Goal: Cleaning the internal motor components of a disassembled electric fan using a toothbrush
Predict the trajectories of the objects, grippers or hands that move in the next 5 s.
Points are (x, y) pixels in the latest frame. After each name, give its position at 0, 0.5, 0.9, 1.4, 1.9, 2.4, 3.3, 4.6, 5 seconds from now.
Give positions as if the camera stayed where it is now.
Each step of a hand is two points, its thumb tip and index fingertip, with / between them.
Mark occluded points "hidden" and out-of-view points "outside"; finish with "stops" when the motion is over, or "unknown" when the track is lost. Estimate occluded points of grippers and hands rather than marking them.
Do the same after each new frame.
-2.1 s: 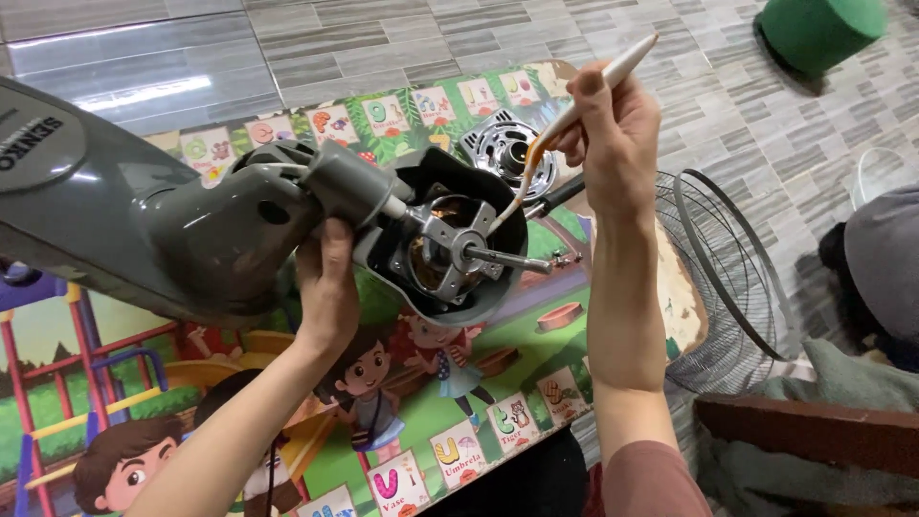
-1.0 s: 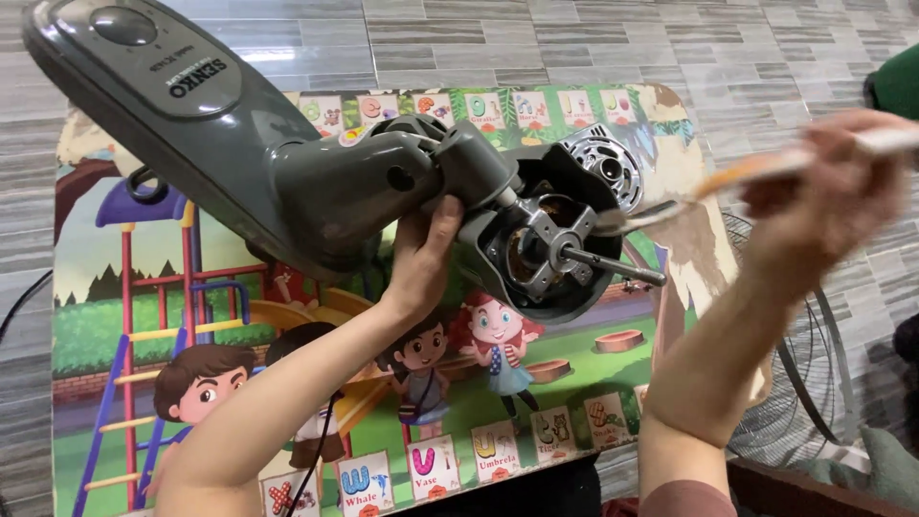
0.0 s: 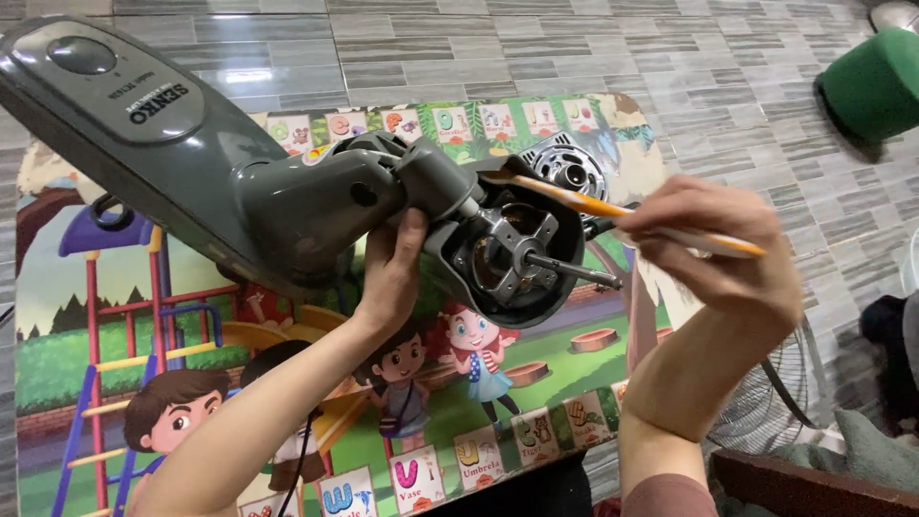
white and orange toothbrush: (632, 220) (641, 206) (592, 188) (602, 190) (560, 193) (548, 171) (672, 379) (674, 310) (674, 321)
right hand: (640, 257)/(631, 230) (655, 220)/(672, 188) (627, 197)/(624, 184) (621, 194)/(616, 173) (563, 177)/(566, 175) (545, 151)/(544, 159) (736, 468)/(749, 412) (689, 343)/(684, 311) (706, 357)/(695, 330)

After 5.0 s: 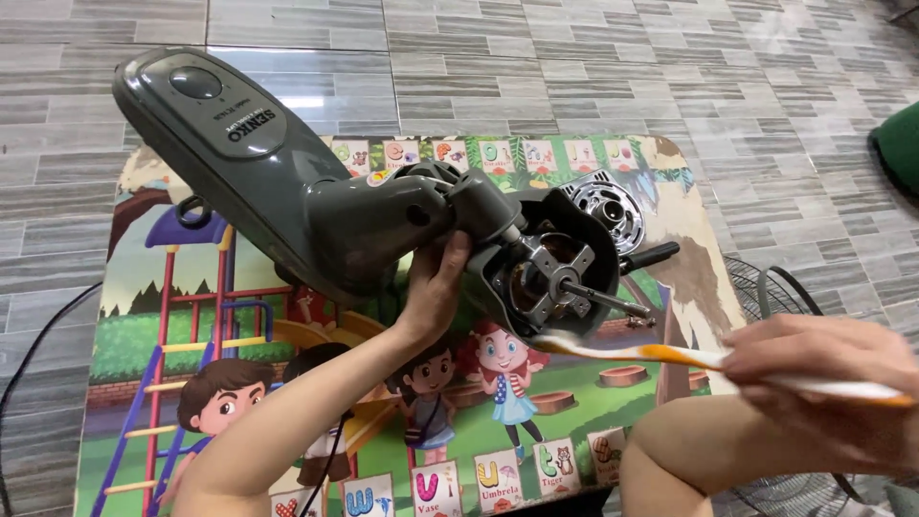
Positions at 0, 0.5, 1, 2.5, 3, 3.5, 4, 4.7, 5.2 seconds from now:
white and orange toothbrush: (711, 360) (744, 326) (705, 278) (728, 258) (720, 256) (721, 355) (662, 398) (714, 371) (634, 395)
right hand: (743, 399)/(732, 371) (789, 361)/(765, 332) (756, 293)/(742, 293) (743, 299)/(765, 270) (732, 284)/(746, 250) (743, 380)/(735, 354) (638, 443)/(660, 415) (813, 443)/(769, 392) (644, 432)/(643, 414)

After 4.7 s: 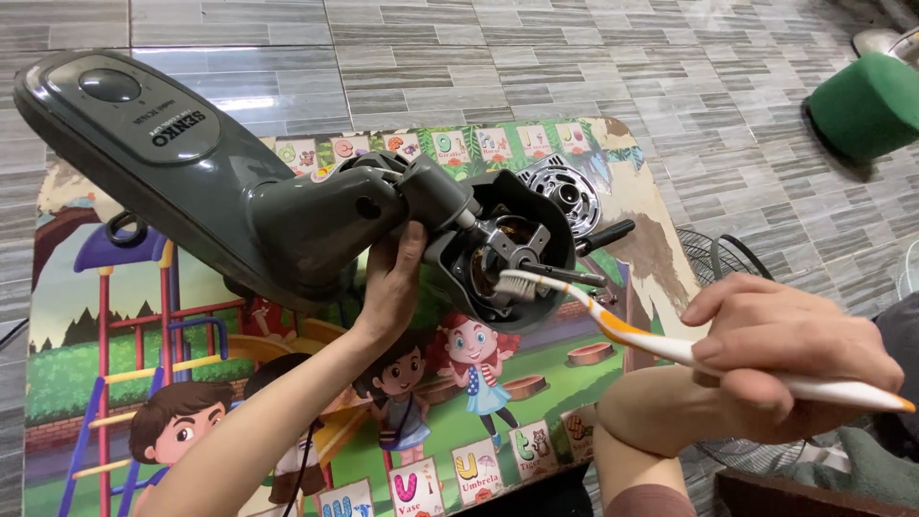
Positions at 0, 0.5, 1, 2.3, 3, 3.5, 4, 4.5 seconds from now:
white and orange toothbrush: (663, 346) (589, 378) (594, 357) (604, 337) (606, 340) (642, 259) (611, 254) (637, 246)
right hand: (756, 407)/(715, 361) (601, 414)/(599, 396) (614, 394)/(599, 369) (610, 389)/(596, 357) (640, 388)/(608, 349) (700, 267)/(681, 250) (639, 286)/(632, 252) (663, 279)/(662, 251)

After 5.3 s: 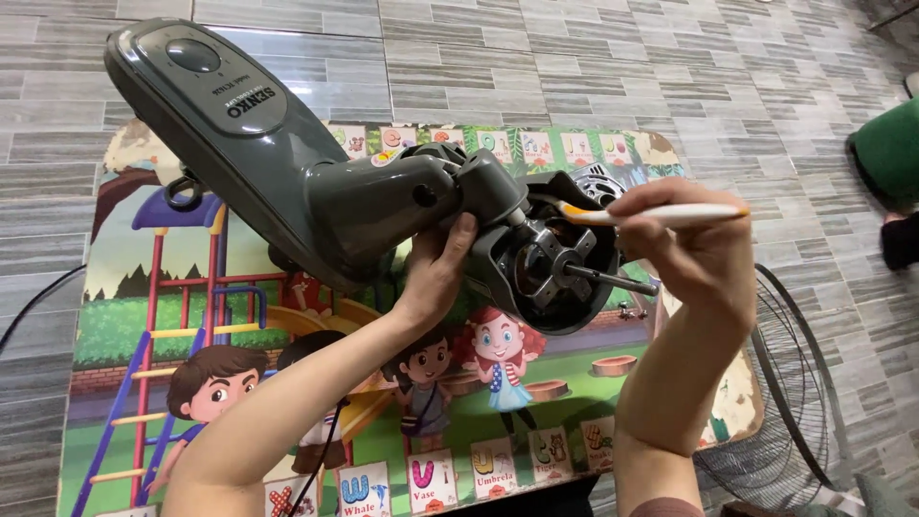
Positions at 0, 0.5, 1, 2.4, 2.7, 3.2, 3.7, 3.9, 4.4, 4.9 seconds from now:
white and orange toothbrush: (629, 217) (595, 211) (669, 229) (660, 176) (645, 189) (687, 186) (696, 184) (671, 194) (726, 209) (735, 252)
right hand: (631, 230)/(620, 209) (633, 197)/(579, 199) (749, 236)/(705, 215) (716, 179)/(698, 163) (696, 176)/(696, 168) (733, 177)/(729, 157) (740, 167)/(743, 161) (707, 180)/(701, 169) (778, 203)/(770, 181) (761, 250)/(759, 216)

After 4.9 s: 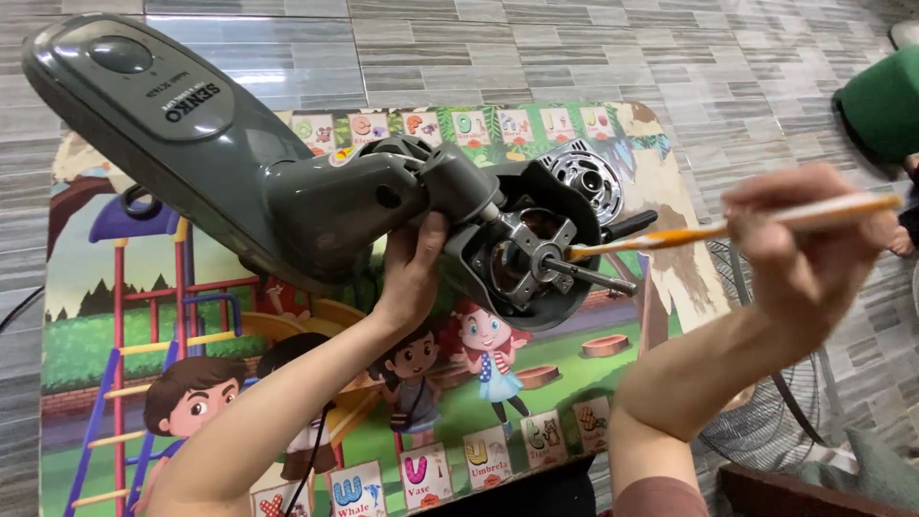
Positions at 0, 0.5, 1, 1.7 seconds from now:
white and orange toothbrush: (718, 231) (764, 300) (703, 277) (688, 215)
right hand: (745, 228)/(743, 191) (815, 306)/(828, 316) (744, 290)/(719, 271) (728, 194)/(718, 197)

